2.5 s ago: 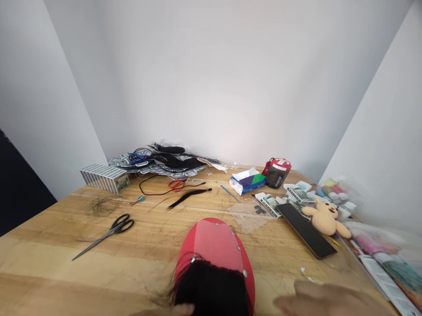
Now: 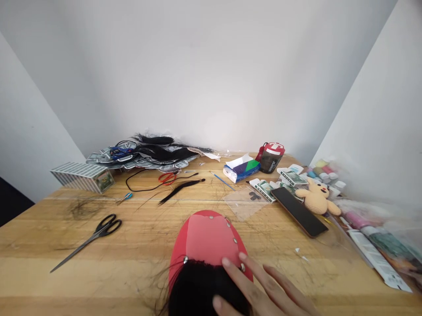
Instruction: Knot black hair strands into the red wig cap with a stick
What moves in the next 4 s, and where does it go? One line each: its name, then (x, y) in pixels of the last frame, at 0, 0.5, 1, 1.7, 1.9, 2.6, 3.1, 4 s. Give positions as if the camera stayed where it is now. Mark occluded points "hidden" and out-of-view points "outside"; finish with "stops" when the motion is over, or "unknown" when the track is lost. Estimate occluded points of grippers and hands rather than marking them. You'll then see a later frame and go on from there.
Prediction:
wooden hook stick: hidden (280, 299) (355, 268) (371, 270) (346, 255) (301, 201) (284, 269) (286, 199)
thin wisp of black hair strands: hidden hidden (166, 245) (262, 225) (257, 218) (246, 203) (251, 216) (254, 220)

